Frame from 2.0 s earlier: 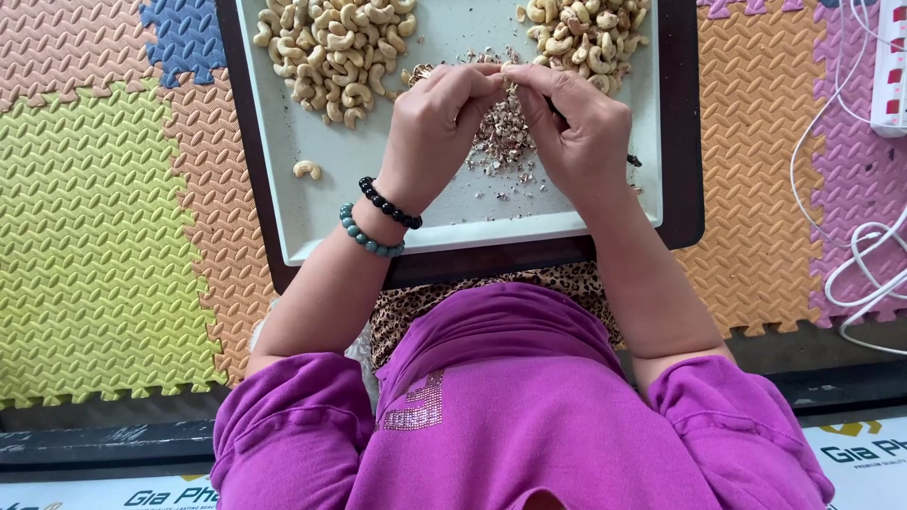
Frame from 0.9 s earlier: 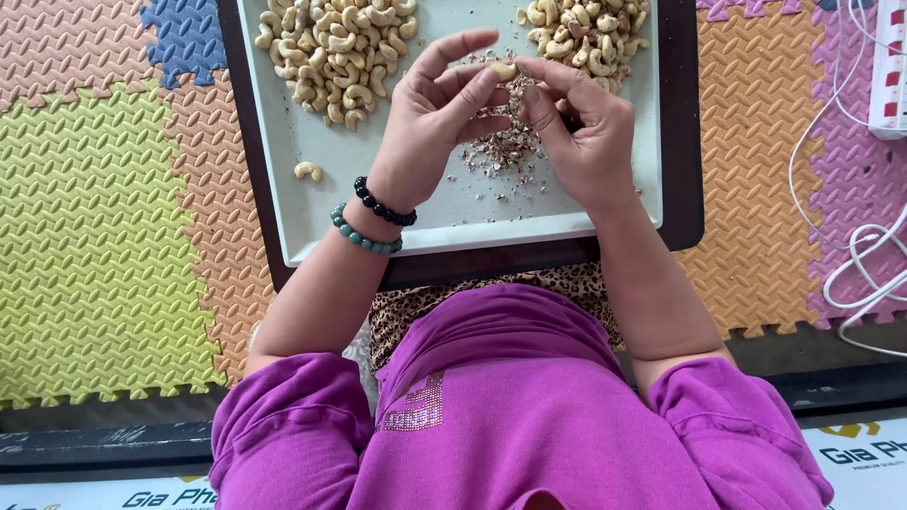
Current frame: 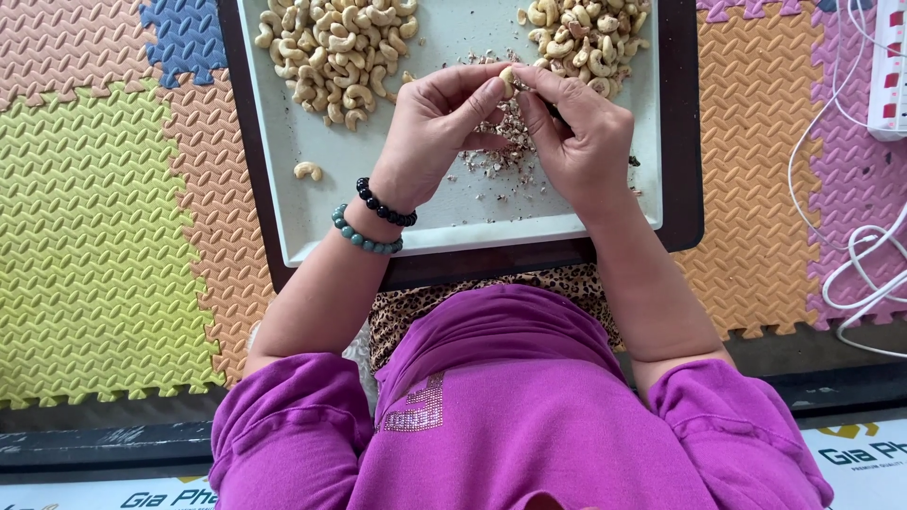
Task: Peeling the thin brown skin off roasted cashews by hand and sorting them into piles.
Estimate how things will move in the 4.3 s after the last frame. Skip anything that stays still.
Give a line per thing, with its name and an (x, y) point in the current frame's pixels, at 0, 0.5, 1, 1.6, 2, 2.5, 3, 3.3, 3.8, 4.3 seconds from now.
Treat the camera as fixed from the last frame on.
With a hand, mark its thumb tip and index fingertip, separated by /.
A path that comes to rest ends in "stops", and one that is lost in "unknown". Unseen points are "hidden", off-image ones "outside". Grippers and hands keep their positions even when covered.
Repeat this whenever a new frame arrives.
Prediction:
small black-handled peeling knife: (561, 119) (568, 116) (564, 113) (561, 114) (601, 103) (624, 93) (625, 97) (584, 107) (563, 115) (571, 111)
cashew: (507, 82) (507, 77) (509, 83) (505, 79) (449, 35) hidden hidden hidden hidden hidden
cashew: hidden hidden hidden hidden hidden hidden hidden (517, 47) (515, 70) (517, 68)
left hand: (497, 90)/(510, 70) (498, 90)/(510, 70) (498, 94)/(510, 76) (493, 90)/(506, 74) (449, 48)/(448, 31) (526, 44)/(539, 32) (539, 51)/(548, 33) (512, 76)/(519, 29) (514, 97)/(510, 79) (513, 97)/(503, 84)
right hand: (522, 95)/(520, 68) (525, 90)/(527, 61) (525, 84)/(523, 63) (522, 89)/(518, 66) (566, 65)/(566, 46) (600, 55)/(606, 33) (593, 51)/(608, 22) (535, 81)/(549, 40) (524, 86)/(525, 59) (529, 83)/(532, 53)

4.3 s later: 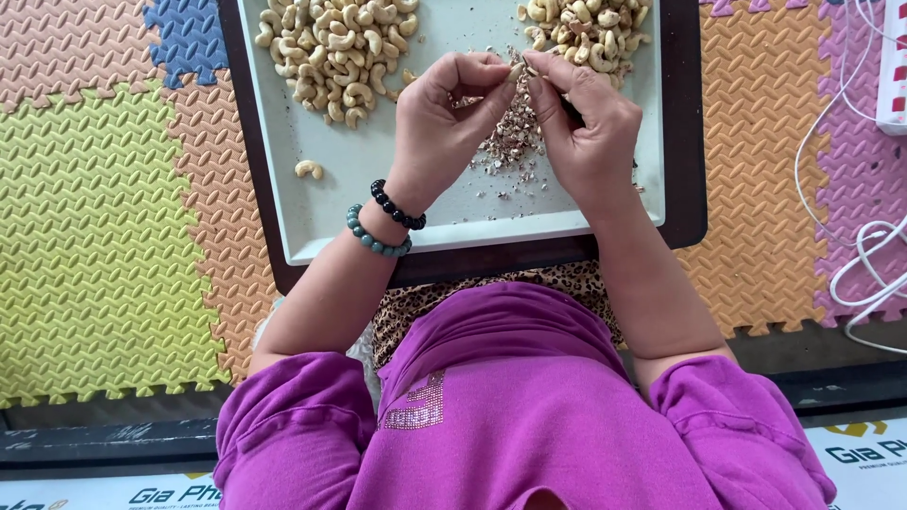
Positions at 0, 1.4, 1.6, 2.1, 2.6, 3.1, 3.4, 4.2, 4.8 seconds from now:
cashew: (517, 69) (508, 75) (511, 72) (511, 82) (508, 87) (504, 83) (508, 73) (514, 81) (509, 70)
left hand: (513, 98)/(504, 86) (504, 98)/(507, 66) (502, 99)/(506, 65) (506, 104)/(510, 74) (503, 108)/(507, 80) (505, 106)/(506, 72) (497, 93)/(505, 62) (507, 105)/(516, 71) (501, 95)/(510, 68)
right hand: (529, 85)/(532, 54) (518, 85)/(517, 62) (530, 81)/(529, 58) (521, 82)/(522, 63) (519, 88)/(516, 67) (517, 91)/(513, 68) (533, 87)/(535, 60) (523, 98)/(525, 62) (520, 95)/(524, 63)

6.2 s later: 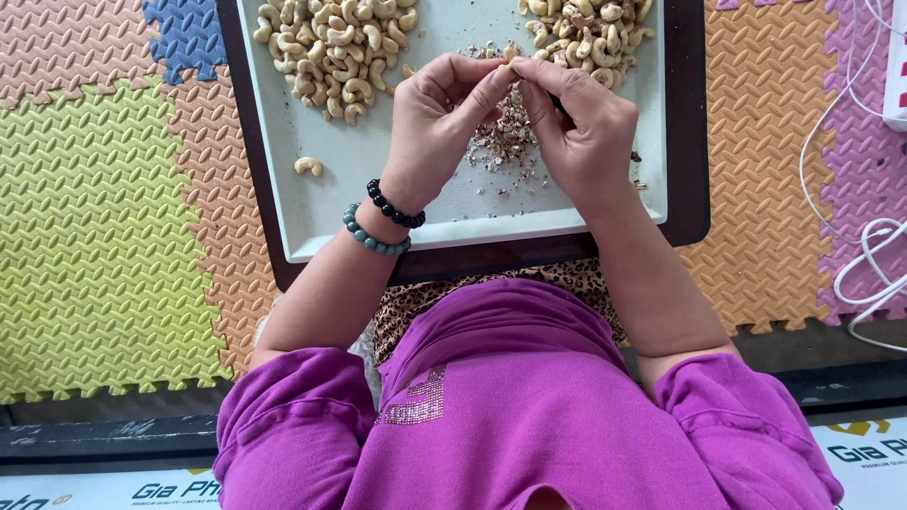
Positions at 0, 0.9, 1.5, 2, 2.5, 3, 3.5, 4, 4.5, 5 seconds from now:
small black-handled peeling knife: (561, 109) (566, 109) (572, 109) (573, 109) (571, 107) (609, 93) (613, 86) (567, 109) stops
left hand: (502, 85)/(504, 75) (491, 80)/(507, 56) (491, 85)/(509, 66) (487, 75)/(507, 63) (493, 84)/(505, 77) (445, 32)/(446, 20) (520, 37)/(521, 21) (498, 65)/(503, 43) (496, 68)/(513, 44) (505, 78)/(511, 49)
right hand: (521, 84)/(521, 63) (527, 77)/(523, 55) (526, 81)/(528, 56) (531, 79)/(532, 53) (530, 75)/(532, 55) (575, 56)/(582, 30) (580, 56)/(589, 28) (526, 83)/(525, 57) (515, 90)/(511, 63) (521, 86)/(519, 60)

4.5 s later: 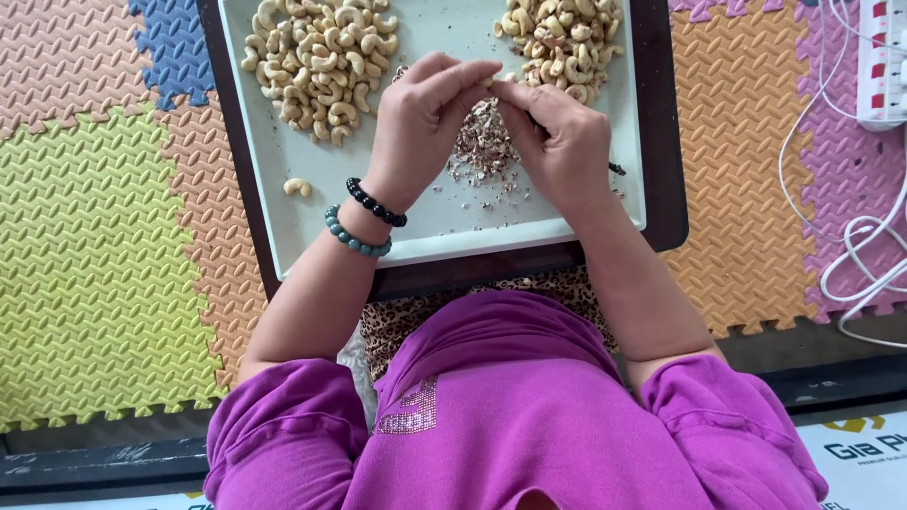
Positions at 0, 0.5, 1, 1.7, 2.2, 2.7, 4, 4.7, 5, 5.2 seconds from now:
small black-handled peeling knife: (541, 127) (545, 125) (559, 120) (548, 122) (547, 123) (545, 124) (541, 121) (544, 126) stops
left hand: (482, 89)/(496, 66) (491, 98)/(496, 71) (475, 85)/(481, 57) (495, 104)/(492, 61) (493, 114)/(494, 69) (489, 111)/(492, 74) (495, 115)/(491, 72) (487, 110)/(490, 73) (488, 112)/(493, 77) (496, 120)/(489, 74)
right hand: (501, 109)/(495, 84) (506, 105)/(503, 81) (522, 90)/(516, 66) (511, 98)/(511, 69) (511, 98)/(507, 76) (504, 98)/(501, 78) (501, 104)/(507, 84) (506, 98)/(503, 83) stops

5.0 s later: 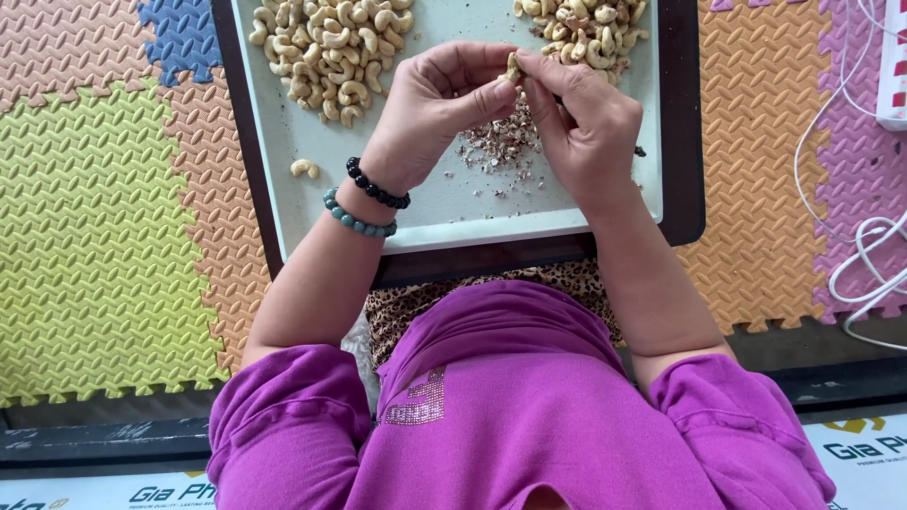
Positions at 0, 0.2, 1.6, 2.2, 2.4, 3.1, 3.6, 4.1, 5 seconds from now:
small black-handled peeling knife: (564, 108) (569, 109) (569, 113) (572, 107) (568, 108) (607, 93) (612, 89) (561, 107) (558, 107)
left hand: (503, 92)/(510, 54) (511, 100)/(506, 51) (506, 99)/(500, 65) (509, 96)/(492, 61) (509, 94)/(495, 65) (410, 26)/(408, 13) (523, 65)/(523, 56) (500, 67)/(509, 34) (501, 77)/(505, 48)
right hand: (523, 79)/(525, 56) (526, 82)/(527, 60) (508, 103)/(521, 55) (522, 83)/(530, 46) (517, 86)/(525, 53) (571, 54)/(573, 29) (580, 48)/(586, 24) (521, 84)/(519, 54) (523, 80)/(516, 61)

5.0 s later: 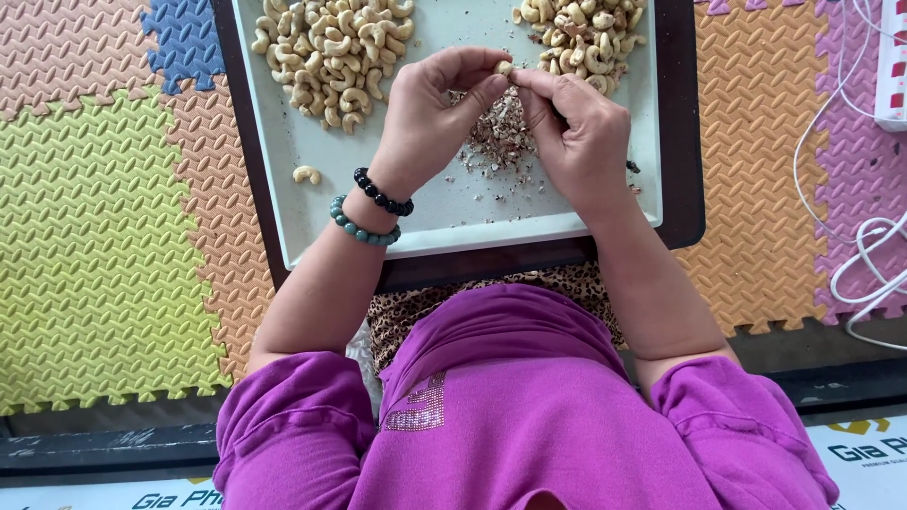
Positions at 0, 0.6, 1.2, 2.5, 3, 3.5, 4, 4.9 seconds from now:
small black-handled peeling knife: (558, 118) (571, 112) (572, 119) (574, 118) (578, 112) (576, 112) stops
left hand: (502, 88)/(505, 60) (492, 82)/(512, 58) (510, 94)/(506, 65) (508, 96)/(509, 38) (509, 97)/(508, 47) (510, 101)/(509, 56) (513, 102)/(505, 59) (509, 90)/(514, 70)
right hand: (523, 91)/(517, 72) (530, 95)/(522, 69) (525, 94)/(532, 52) (526, 89)/(530, 56) (534, 82)/(534, 57) (532, 82)/(534, 60) stops

